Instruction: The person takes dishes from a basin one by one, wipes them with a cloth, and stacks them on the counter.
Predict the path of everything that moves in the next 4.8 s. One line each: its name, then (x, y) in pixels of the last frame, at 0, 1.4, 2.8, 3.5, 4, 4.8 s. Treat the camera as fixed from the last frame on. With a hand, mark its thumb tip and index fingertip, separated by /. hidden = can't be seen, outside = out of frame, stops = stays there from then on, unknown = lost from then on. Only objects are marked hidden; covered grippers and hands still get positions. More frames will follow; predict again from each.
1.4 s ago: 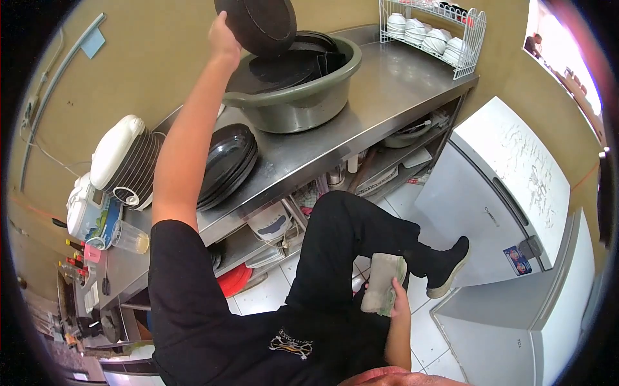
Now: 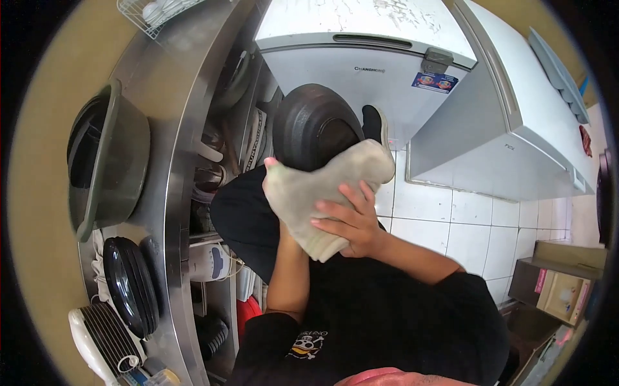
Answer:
black oval plate: (317, 130) (271, 232) (250, 236) (284, 233) (301, 220) (316, 219)
pale green wiping cloth: (324, 196) (356, 203) (359, 194) (314, 211) (332, 174) (313, 210)
left hand: (281, 171)/(298, 167) (247, 224)/(261, 206) (244, 219)/(262, 214) (293, 200)/(299, 196) (303, 201)/(309, 196) (322, 186)/(322, 178)
right hand: (322, 239)/(311, 220) (352, 201)/(346, 198) (355, 199)/(356, 185) (315, 225)/(312, 206) (331, 194)/(324, 177) (314, 230)/(293, 216)

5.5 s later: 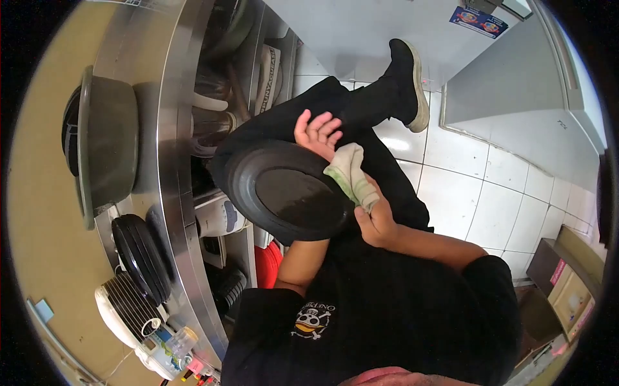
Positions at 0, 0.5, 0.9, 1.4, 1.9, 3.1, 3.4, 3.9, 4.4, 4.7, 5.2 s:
black oval plate: (288, 190) (327, 192) (371, 168) (360, 125) (342, 127) (341, 135) (355, 139) (358, 142) (362, 131) (360, 150) (366, 145)
pale green wiping cloth: (352, 176) (316, 180) (387, 99) (471, 125) (356, 162) (362, 149) (369, 189) (368, 192) (363, 175) (383, 142) (377, 214)
left hand: (301, 128)/(299, 111) (360, 163)/(390, 160) (349, 138)/(346, 153) (329, 133)/(327, 116) (319, 147)/(303, 118) (345, 168)/(325, 132) (345, 166)/(329, 134) (356, 171)/(333, 137) (347, 164)/(333, 130) (351, 168)/(335, 132) (360, 177)/(342, 137)
right hand: (355, 202)/(353, 175) (315, 229)/(282, 207) (420, 107)/(394, 105) (458, 135)/(467, 120) (375, 173)/(363, 159) (355, 137)/(352, 134) (383, 206)/(376, 190) (373, 209)/(372, 199) (357, 175)/(356, 172) (397, 167)/(383, 138) (372, 213)/(371, 212)

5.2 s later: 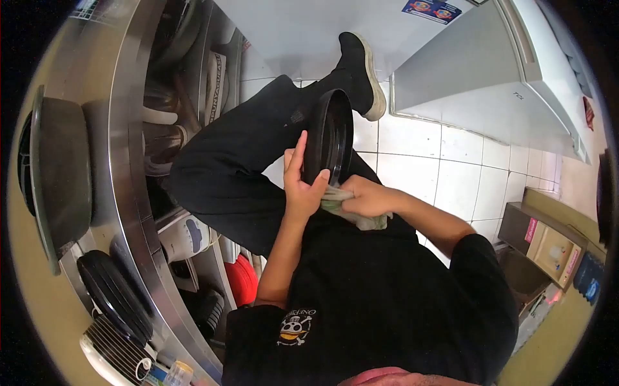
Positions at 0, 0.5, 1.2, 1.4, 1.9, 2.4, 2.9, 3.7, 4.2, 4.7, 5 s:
black oval plate: (329, 138) (332, 134) (330, 141) (333, 137) (329, 144) (332, 145) (328, 145) (332, 151) (335, 176) (334, 152) (322, 156)
pale green wiping cloth: (348, 207) (340, 184) (348, 192) (354, 185) (339, 191) (344, 187) (347, 148) (347, 213) (375, 101) (387, 124) (405, 112)
left hand: (326, 171)/(304, 132) (326, 174)/(303, 134) (328, 178)/(306, 139) (329, 184)/(307, 143) (316, 172)/(297, 136) (328, 177)/(307, 140) (330, 183)/(307, 144) (317, 180)/(299, 146) (329, 176)/(352, 174) (273, 175)/(303, 161) (260, 171)/(281, 153)
right hand: (343, 206)/(342, 205) (336, 170)/(331, 165) (347, 204)/(342, 194) (351, 172)/(338, 172) (362, 201)/(346, 190) (348, 202)/(342, 195) (349, 135)/(345, 127) (353, 222)/(351, 221) (383, 118)/(376, 96) (379, 109)/(374, 108) (389, 117)/(390, 111)

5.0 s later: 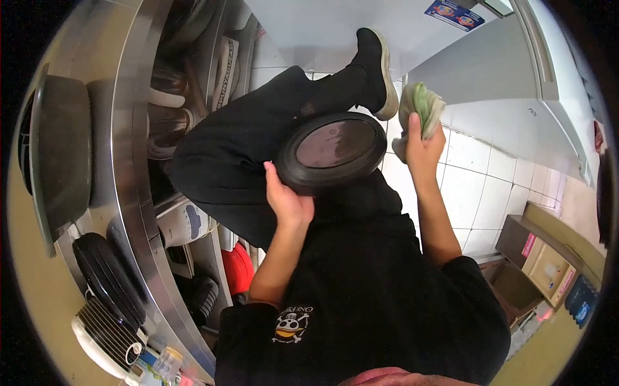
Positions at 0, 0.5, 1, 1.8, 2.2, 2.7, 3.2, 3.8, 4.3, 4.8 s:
black oval plate: (331, 152) (332, 153) (339, 153) (362, 165) (356, 170) (369, 165) (352, 161) (350, 158) (344, 166) (365, 181)
pale green wiping cloth: (420, 116) (344, 179) (332, 178) (347, 177) (409, 146) (331, 192) (420, 160) (364, 195) (387, 162) (410, 185)
left hand: (266, 162)/(289, 146) (284, 159)/(308, 149) (286, 167)/(303, 158) (339, 173)/(328, 163) (316, 183)/(320, 182) (304, 154)/(331, 159) (293, 156)/(310, 150) (297, 154)/(314, 151) (294, 162)/(308, 156) (323, 198)/(321, 186)
right hand: (403, 120)/(404, 113) (345, 191)/(338, 169) (338, 188)/(328, 165) (344, 209)/(329, 173) (404, 157)/(397, 147) (338, 214)/(321, 196) (423, 171)/(420, 153) (365, 212)/(357, 202) (387, 178)/(388, 149) (405, 169)/(405, 168)

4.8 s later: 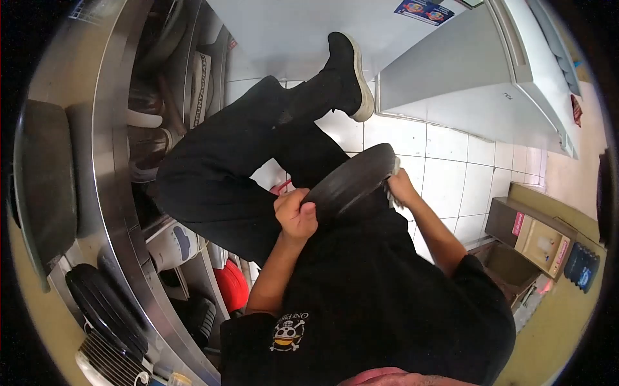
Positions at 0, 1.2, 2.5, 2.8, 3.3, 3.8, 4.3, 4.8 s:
black oval plate: (350, 183) (364, 172) (341, 194) (356, 204) (371, 188) (334, 169) (349, 155) (345, 165)
pale green wiping cloth: (394, 181) (349, 189) (369, 166) (392, 176) (350, 201) (417, 146) (336, 160) (347, 161)
left hand: (313, 204)/(308, 193) (317, 195)/(312, 189) (325, 214)/(307, 188) (333, 209)/(322, 198) (332, 190)/(329, 179) (289, 175)/(283, 167) (311, 177)/(302, 152) (310, 184)/(301, 157)
right hand: (387, 166)/(387, 166) (354, 201)/(343, 178) (366, 199)/(357, 167) (393, 183)/(384, 162) (369, 213)/(368, 173) (418, 148)/(418, 141) (339, 184)/(326, 155) (360, 168)/(341, 150)

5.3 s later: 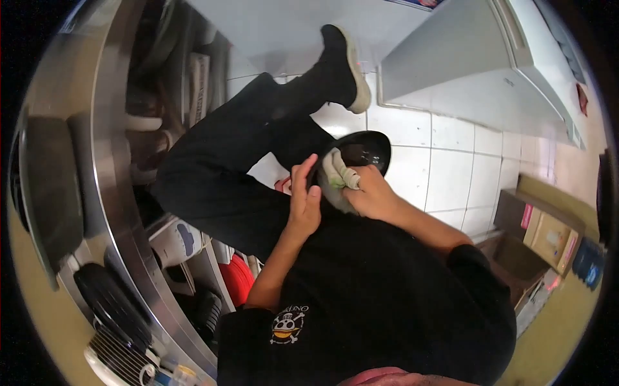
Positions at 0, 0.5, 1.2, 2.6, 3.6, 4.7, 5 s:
black oval plate: (350, 166) (162, 210) (102, 310) stops
pale green wiping cloth: (339, 177) (356, 149) (303, 186) (299, 183) (298, 184) (328, 177) (385, 177)
black oval plate: hidden (24, 224) (24, 224) (25, 191) hidden (24, 232) (273, 148)
left hand: (317, 185)/(309, 156) (143, 305)/(135, 299) (95, 355)/(103, 366) unknown
right hand: (343, 189)/(338, 177) (365, 140)/(329, 144) (305, 173)/(278, 174) (299, 172)/(281, 175) (299, 174)/(278, 175) (367, 157)/(321, 136) (405, 167)/(358, 150)

